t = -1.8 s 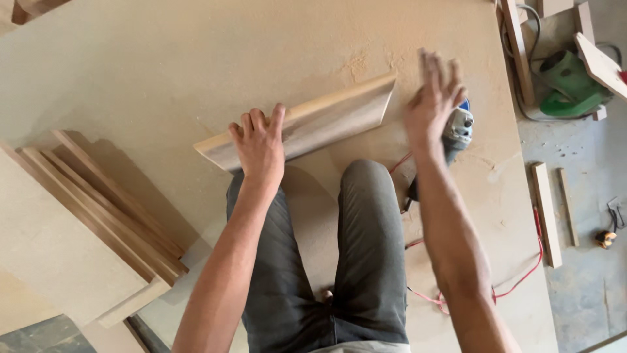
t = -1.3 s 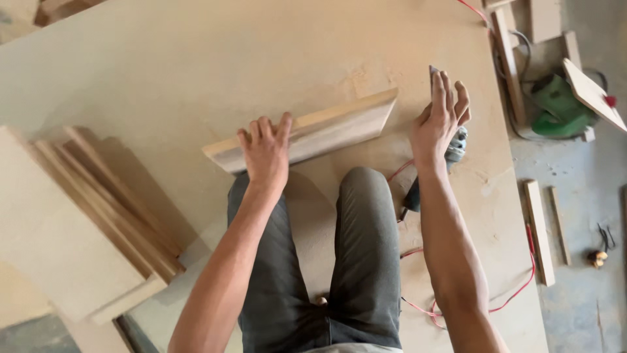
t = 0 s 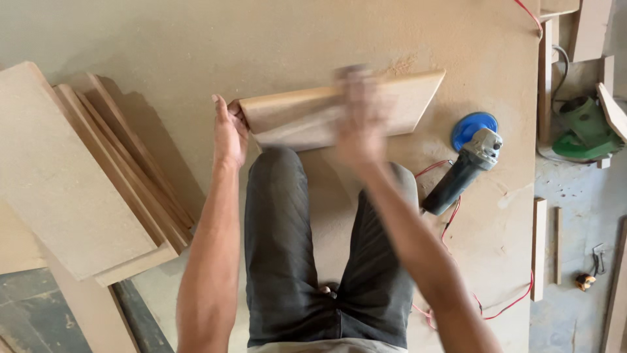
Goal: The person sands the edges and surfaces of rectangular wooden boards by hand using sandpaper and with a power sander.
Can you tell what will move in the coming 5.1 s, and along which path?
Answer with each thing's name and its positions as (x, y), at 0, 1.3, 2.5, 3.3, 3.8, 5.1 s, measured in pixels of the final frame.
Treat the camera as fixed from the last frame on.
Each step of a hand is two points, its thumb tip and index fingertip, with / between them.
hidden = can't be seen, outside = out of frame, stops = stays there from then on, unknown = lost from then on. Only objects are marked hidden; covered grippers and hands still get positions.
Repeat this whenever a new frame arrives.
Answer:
rectangular wooden board: (338, 113) (350, 109) (345, 110) (329, 119) (358, 132) (341, 127)
small dark sandpaper piece: (353, 76) (262, 91) (337, 80) (580, 147) (564, 157) (407, 82)
left hand: (213, 97)/(250, 97) (224, 92)/(269, 89) (274, 113)/(267, 95) (365, 193)/(371, 183) (380, 110)/(381, 84) (301, 118)/(296, 92)
right hand: (330, 115)/(349, 80) (271, 130)/(269, 95) (349, 115)/(349, 81) (567, 169)/(596, 148) (558, 183)/(578, 158) (357, 129)/(397, 94)

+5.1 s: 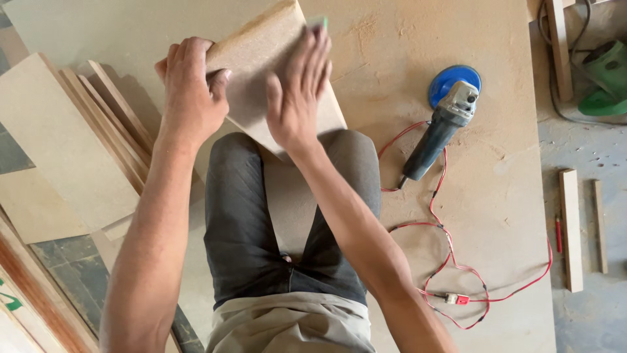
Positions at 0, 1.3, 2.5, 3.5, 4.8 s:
rectangular wooden board: (269, 83) (279, 101) (266, 122) (266, 117) (257, 118)
small dark sandpaper piece: (316, 28) hidden (255, 74) (181, 84) (253, 58)
left hand: (227, 75)/(213, 49) (241, 86)/(234, 61) (169, 95)/(224, 78) (175, 98)/(219, 80) (174, 92)/(217, 80)
right hand: (276, 80)/(312, 43) (322, 87)/(340, 50) (228, 110)/(222, 68) (226, 126)/(177, 78) (264, 114)/(237, 68)

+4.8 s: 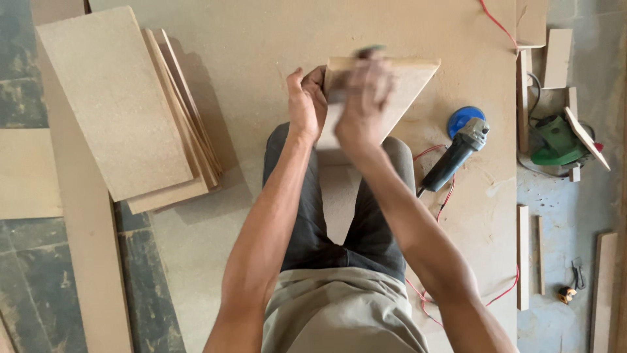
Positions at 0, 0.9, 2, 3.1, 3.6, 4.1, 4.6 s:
small dark sandpaper piece: (368, 56) (333, 53) (359, 54) (383, 49) (421, 54) (430, 55) (383, 61)
left hand: (297, 67)/(338, 65) (295, 65)/(335, 64) (340, 49)/(341, 68) (335, 50)/(327, 78) (338, 54)/(332, 80) (336, 56)/(330, 81) (337, 51)/(334, 75)
right hand: (353, 105)/(356, 60) (354, 94)/(352, 51) (365, 103)/(374, 55) (377, 107)/(392, 53) (389, 100)/(421, 50) (398, 101)/(428, 54) (369, 106)/(398, 60)

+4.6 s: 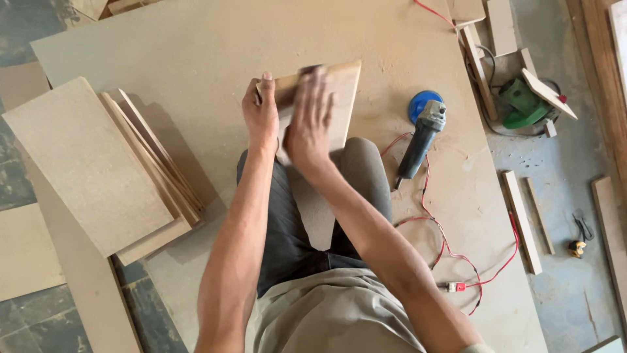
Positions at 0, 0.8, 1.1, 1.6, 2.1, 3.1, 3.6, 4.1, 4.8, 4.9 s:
small dark sandpaper piece: (312, 74) (340, 64) (343, 61) (318, 70) (315, 75) (270, 83) (282, 77) (316, 62) (293, 72) (332, 64)
left hand: (266, 75)/(272, 96) (265, 80)/(269, 103) (267, 83)/(271, 106) (269, 83)/(271, 106) (268, 83)/(272, 106) (230, 93)/(272, 87) (230, 90)/(272, 88) (233, 91)/(272, 87) (231, 96)/(267, 96) (229, 95)/(266, 96)
right hand: (313, 115)/(323, 70) (325, 115)/(339, 66) (333, 110)/(341, 61) (340, 101)/(319, 70) (348, 113)/(333, 75) (294, 120)/(272, 87) (311, 108)/(280, 84) (324, 108)/(307, 70) (311, 104)/(288, 73) (337, 98)/(317, 63)

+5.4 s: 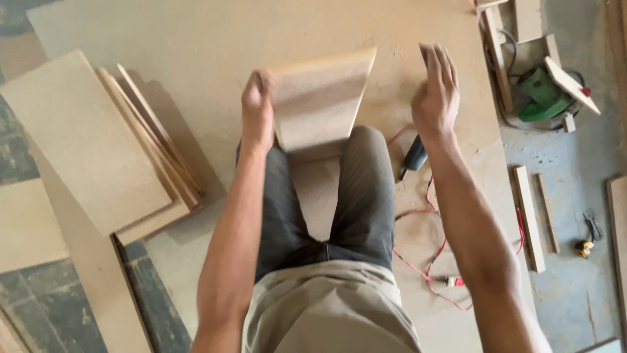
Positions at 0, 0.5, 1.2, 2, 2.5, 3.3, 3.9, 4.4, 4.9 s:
rectangular wooden board: (318, 101) (329, 52) (281, 12) (279, 119) (378, 155) outside outside outside outside
small dark sandpaper piece: (426, 55) (436, 115) hidden hidden hidden hidden (380, 152) stops
left hand: (270, 86)/(275, 79) (310, 88)/(309, 68) outside (128, 124)/(159, 97) (285, 203)/(298, 198) outside/(548, 341) unknown
right hand: (426, 90)/(423, 55) (441, 135)/(441, 108) (380, 116)/(404, 87) (418, 163)/(405, 150) (489, 195)/(464, 171) outside outside outside outside

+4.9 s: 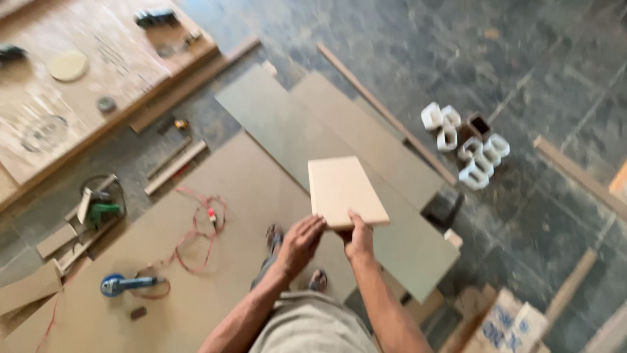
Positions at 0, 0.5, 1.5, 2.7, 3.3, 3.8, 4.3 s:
rectangular wooden board: (345, 191) (345, 155) (375, 60) (399, 49) (431, 106) (443, 153) (486, 251)
left hand: (320, 232)/(323, 220) (314, 162)/(317, 165) (372, 74)/(370, 72) (428, 50)/(416, 60) (465, 117)/(454, 123) (475, 183)/(468, 185) (518, 279)/(511, 280)
right hand: (351, 211)/(349, 206) (355, 163)/(352, 162) (403, 67)/(394, 76) (411, 46)/(403, 55) (396, 75)/(391, 76) (414, 127)/(395, 129) (501, 223)/(484, 242)

